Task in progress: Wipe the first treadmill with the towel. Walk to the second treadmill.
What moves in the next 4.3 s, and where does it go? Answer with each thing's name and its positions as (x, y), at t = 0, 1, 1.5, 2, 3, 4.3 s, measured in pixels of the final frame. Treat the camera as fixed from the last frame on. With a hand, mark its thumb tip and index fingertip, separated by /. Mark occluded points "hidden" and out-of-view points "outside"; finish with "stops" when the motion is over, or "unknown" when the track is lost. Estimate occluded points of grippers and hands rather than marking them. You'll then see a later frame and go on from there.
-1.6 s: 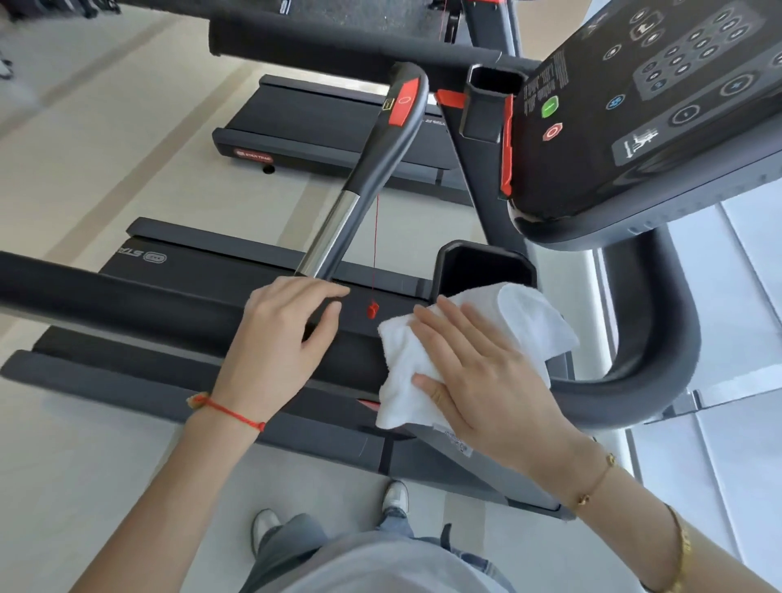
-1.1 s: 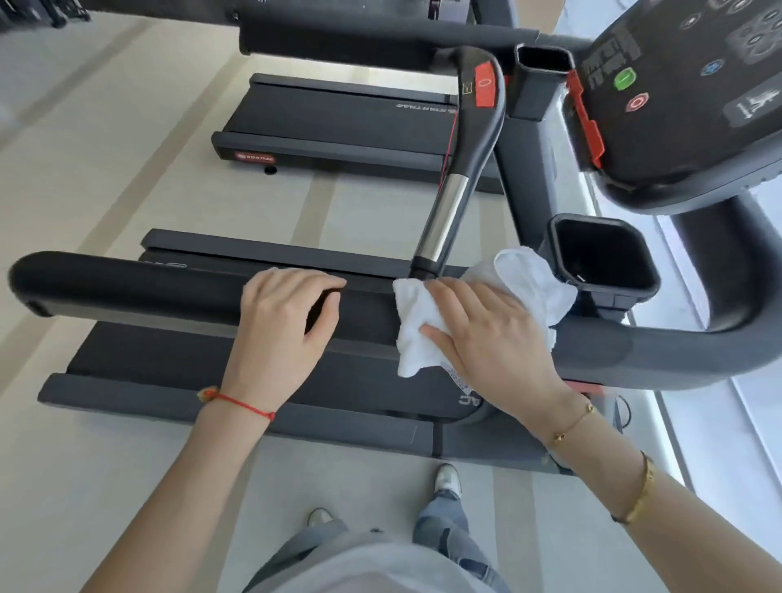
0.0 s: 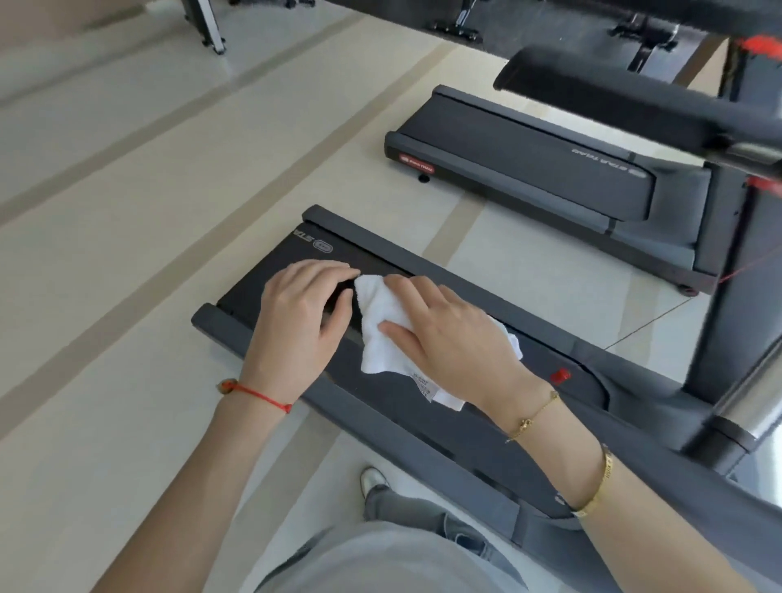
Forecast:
white towel: (422, 340) (68, 259) outside outside outside outside
left hand: (340, 294)/(351, 277) outside outside outside outside outside
right hand: (385, 320)/(392, 285) (47, 250)/(50, 227) outside outside outside outside

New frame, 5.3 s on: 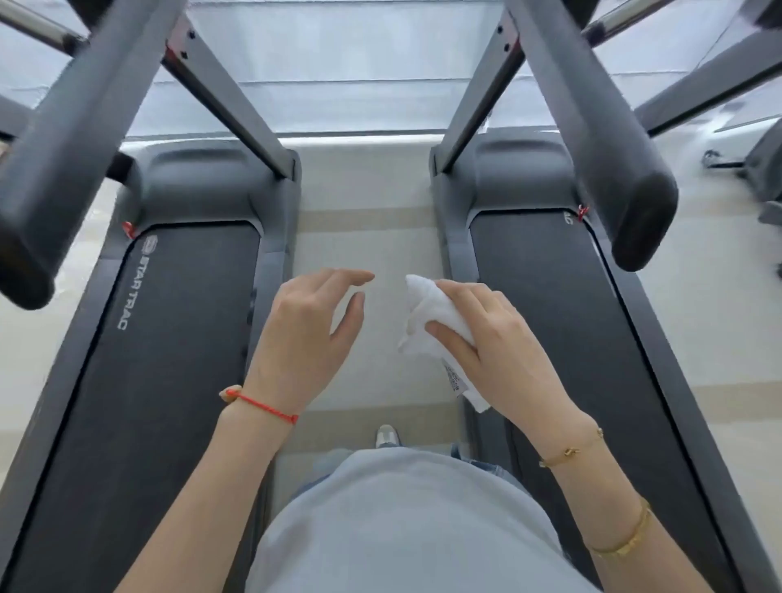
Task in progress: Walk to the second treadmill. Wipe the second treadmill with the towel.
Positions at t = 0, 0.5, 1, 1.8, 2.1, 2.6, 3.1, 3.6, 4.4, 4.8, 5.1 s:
white towel: (440, 334) (509, 190) (573, 88) (621, 144) (632, 156) (628, 153) (624, 165) (629, 184) (637, 175) (605, 119) (571, 61)
left hand: (354, 296)/(365, 281) (473, 143)/(487, 138) (563, 70)/(579, 73) (604, 86)/(624, 87) (605, 79)/(624, 81) (609, 91)/(625, 96) (616, 114)/(631, 120) (623, 127)/(635, 132) (620, 101)/(633, 109) (590, 43)/(606, 44) (565, 10)/(579, 12)
right hand: (433, 322)/(437, 291) (509, 174)/(523, 161) (575, 74)/(607, 71) (619, 102)/(640, 127) (639, 118)/(644, 151) (661, 128)/(637, 155) (646, 146)/(667, 160) (650, 173)/(683, 181) (639, 142)/(661, 164) (606, 80)/(623, 113) (565, 26)/(589, 52)

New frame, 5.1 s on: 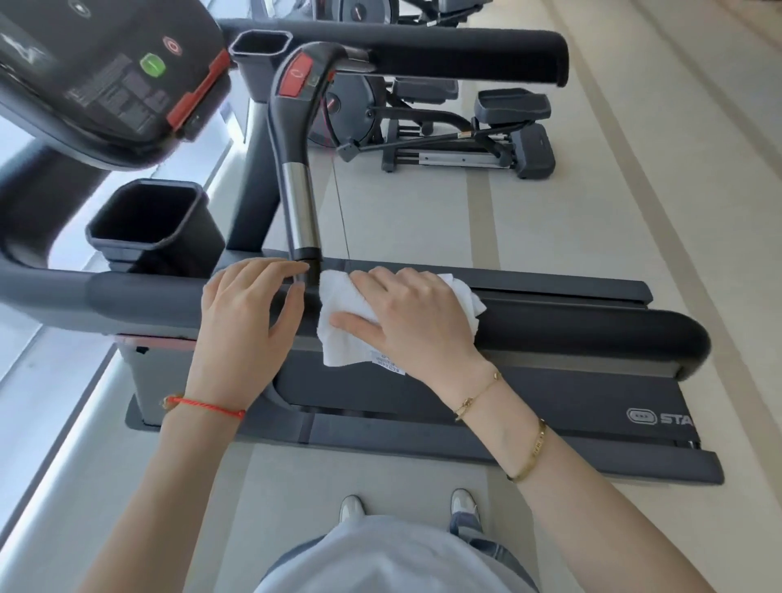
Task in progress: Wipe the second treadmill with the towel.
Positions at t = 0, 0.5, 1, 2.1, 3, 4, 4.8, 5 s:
white towel: (389, 318) (326, 309) (322, 311) (183, 296) (156, 295) (263, 307) (502, 326) (522, 328)
left hand: (294, 291)/(300, 272) (206, 272)/(220, 260) (196, 282)/(209, 272) (83, 269)/(110, 267) (77, 271)/(103, 273) (164, 280)/(184, 275) (397, 290)/(403, 298) (430, 299)/(436, 302)
right hand: (337, 308)/(366, 284) (277, 295)/(303, 277) (279, 285)/(310, 282) (150, 290)/(156, 265) (109, 281)/(147, 266) (241, 277)/(267, 279) (476, 288)/(502, 313) (491, 310)/(504, 300)

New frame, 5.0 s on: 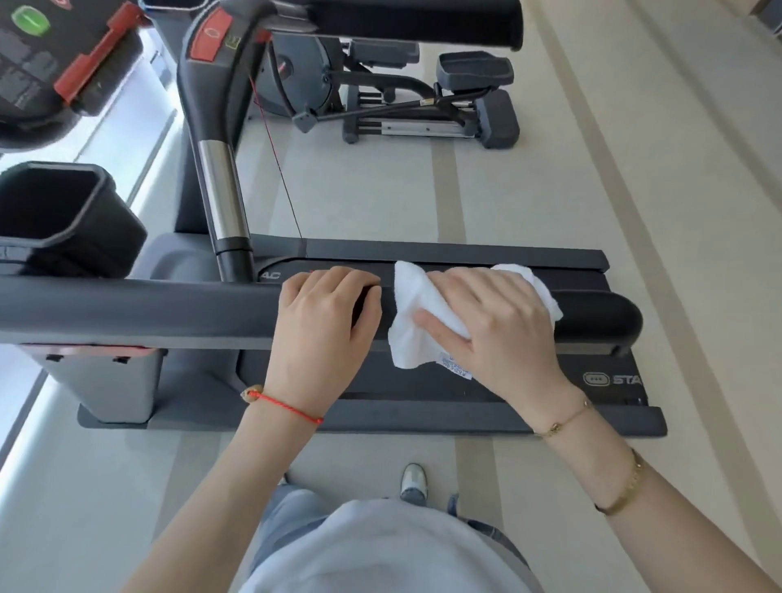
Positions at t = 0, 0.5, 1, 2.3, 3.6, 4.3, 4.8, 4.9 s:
white towel: (459, 315) (486, 314) (514, 313) (622, 322) (473, 311) (273, 308) (172, 300) (148, 298)
left hand: (362, 290)/(371, 291) (386, 284)/(398, 287) (416, 285)/(421, 296) (569, 292)/(568, 297) (375, 287)/(388, 287) (153, 285)/(176, 279) (54, 275)/(82, 271) (36, 269)/(62, 265)
right hand: (426, 299)/(442, 286) (452, 281)/(480, 298) (488, 270)/(518, 299) (626, 283)/(595, 297) (431, 296)/(449, 282) (218, 287)/(256, 268) (100, 299)/(146, 262) (76, 301)/(119, 261)

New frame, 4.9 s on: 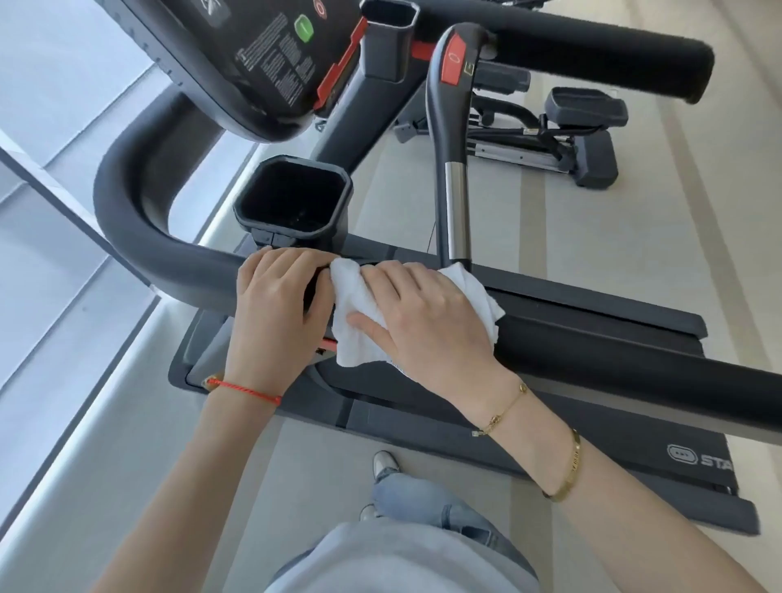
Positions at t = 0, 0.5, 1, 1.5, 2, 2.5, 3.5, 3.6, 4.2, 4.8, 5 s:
white towel: (403, 312) (321, 291) (294, 286) (345, 228) (335, 178) (320, 189) (306, 179) (297, 178) (341, 217) (324, 186) (311, 181)
left hand: (322, 268)/(334, 266) (244, 239)/(253, 223) (222, 224)/(235, 197) (234, 182)/(243, 159) (252, 187)/(257, 168) (252, 188)/(256, 171) (251, 185)/(258, 169) (251, 185)/(258, 168) (260, 185)/(270, 148) stops
right hand: (353, 305)/(375, 271) (269, 277)/(298, 256) (260, 250)/(295, 264) (351, 177)/(366, 206) (322, 143)/(343, 142) (304, 174)/(313, 148) (289, 170)/(307, 162) (279, 165)/(297, 159) (333, 194)/(352, 195) (318, 177)/(328, 171) (300, 176)/(313, 169)

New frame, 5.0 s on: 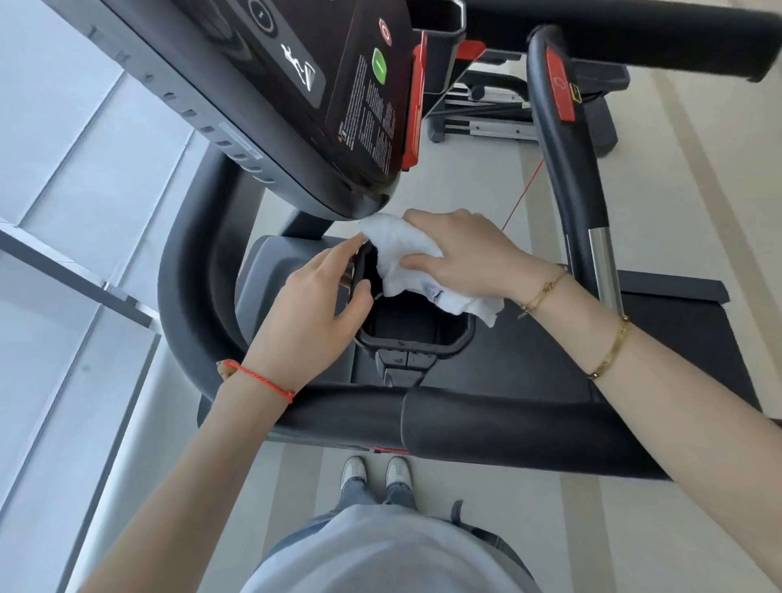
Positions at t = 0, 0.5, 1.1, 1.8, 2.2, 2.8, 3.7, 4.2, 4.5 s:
white towel: (418, 263) (398, 263) (405, 263) (454, 305) (455, 307) (400, 265) (455, 299) (455, 306) (437, 268)
left hand: (367, 281)/(364, 232) (364, 283)/(367, 255) (366, 280)/(370, 244) (367, 281)/(364, 233) (366, 279)/(363, 232) (366, 279)/(355, 246) (367, 279)/(365, 246) stops
right hand: (401, 257)/(422, 249) (381, 247)/(398, 239) (391, 245)/(413, 243) (445, 296)/(466, 280) (441, 298)/(464, 279) (396, 254)/(395, 240) (446, 280)/(456, 254) (446, 288)/(464, 280) (434, 255)/(430, 245)

